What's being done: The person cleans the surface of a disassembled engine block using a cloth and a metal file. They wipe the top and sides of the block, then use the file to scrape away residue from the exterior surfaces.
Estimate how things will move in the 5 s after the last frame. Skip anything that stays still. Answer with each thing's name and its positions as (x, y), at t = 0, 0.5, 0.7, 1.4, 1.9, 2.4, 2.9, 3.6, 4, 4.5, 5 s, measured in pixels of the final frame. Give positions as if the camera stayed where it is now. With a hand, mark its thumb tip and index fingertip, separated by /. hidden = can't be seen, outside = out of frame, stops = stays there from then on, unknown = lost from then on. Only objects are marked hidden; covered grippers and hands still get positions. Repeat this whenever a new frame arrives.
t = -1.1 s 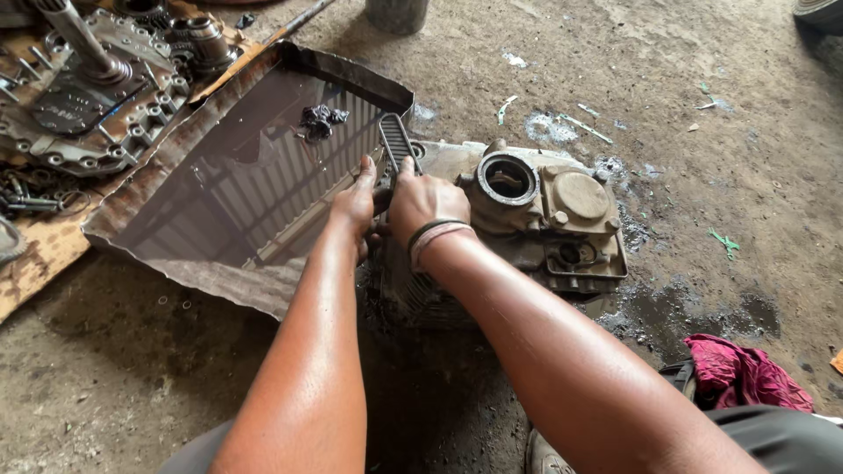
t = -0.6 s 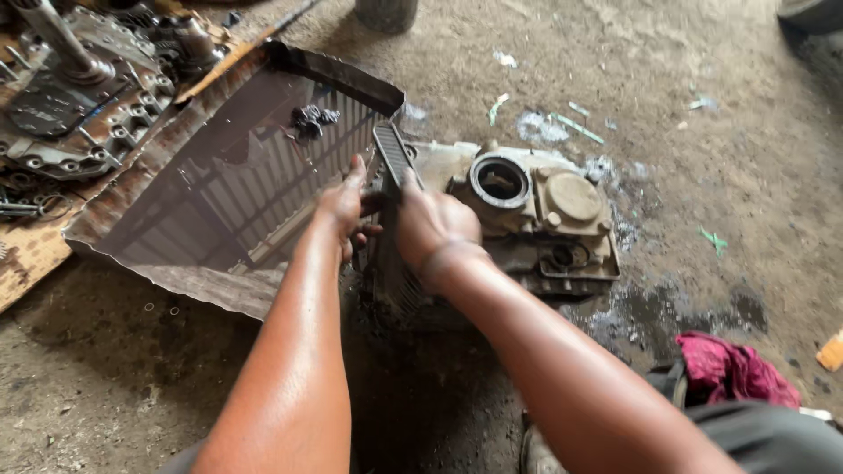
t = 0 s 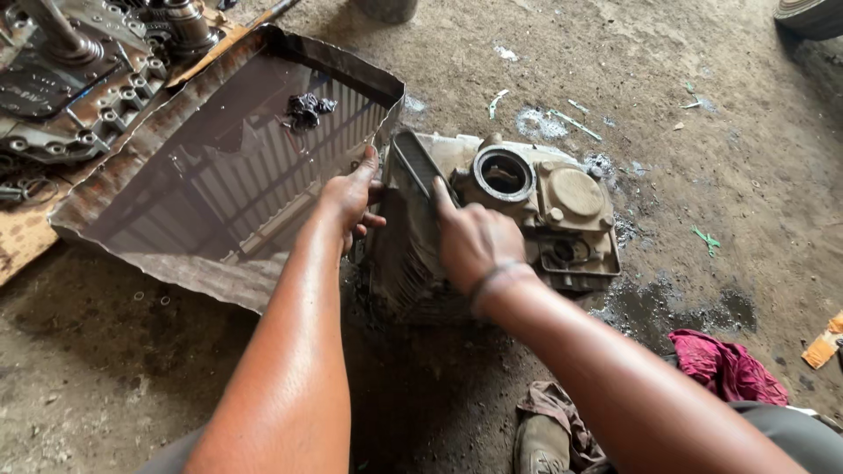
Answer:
dark ribbed wire brush: (424, 174) (446, 211) (442, 200) (529, 251) (516, 245) (492, 227) (460, 207) (503, 229) (501, 224) (503, 231) (484, 231)
left hand: (369, 143)/(376, 179) (380, 147)/(378, 186) (377, 143)/(374, 181) (389, 158)/(377, 194) (387, 163)/(374, 188) (384, 152)/(373, 191) (385, 152)/(375, 192) (387, 186)/(381, 186) (384, 190)/(381, 189) (389, 187)/(383, 188) (392, 185)/(380, 190)
right hand: (465, 228)/(445, 179) (498, 255)/(461, 206) (497, 239)/(455, 193) (588, 287)/(540, 253) (574, 289)/(535, 250) (556, 263)/(507, 225) (510, 239)/(469, 205) (543, 274)/(524, 228) (538, 272)/(517, 220) (541, 268)/(539, 222) (520, 249)/(535, 252)

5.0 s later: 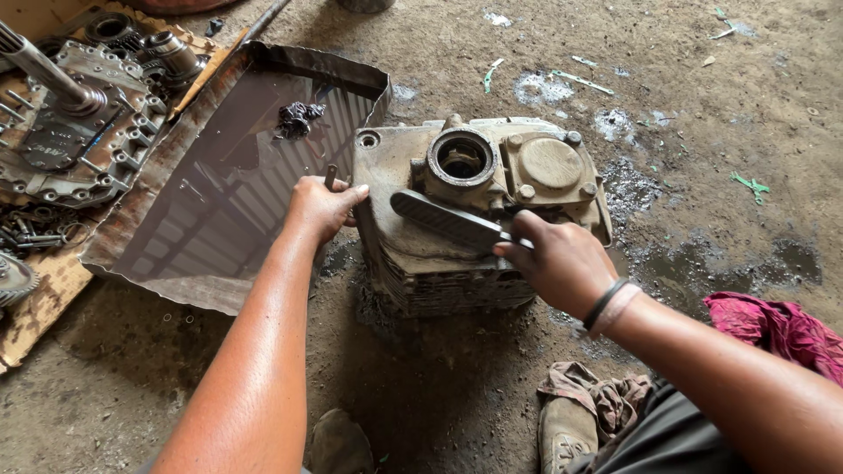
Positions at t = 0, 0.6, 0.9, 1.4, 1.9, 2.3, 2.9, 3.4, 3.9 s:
dark ribbed wire brush: (461, 226) (421, 210) (551, 241) (567, 238) (547, 195) (511, 155) (508, 141) (500, 136) (497, 130)
left hand: (365, 191)/(356, 197) (352, 169)/(351, 194) (352, 171)/(348, 203) (353, 175)/(342, 202) (421, 110)/(406, 112) (457, 115)/(448, 132) (458, 120)/(445, 134) (457, 120)/(442, 139) (449, 113)/(440, 141)
right hand: (500, 241)/(520, 241) (462, 229)/(482, 231) (599, 261)/(619, 261) (606, 261)/(626, 268) (561, 276)/(557, 205) (538, 225)/(526, 155) (532, 191)/(508, 137) (521, 178)/(502, 129) (509, 175)/(493, 108)

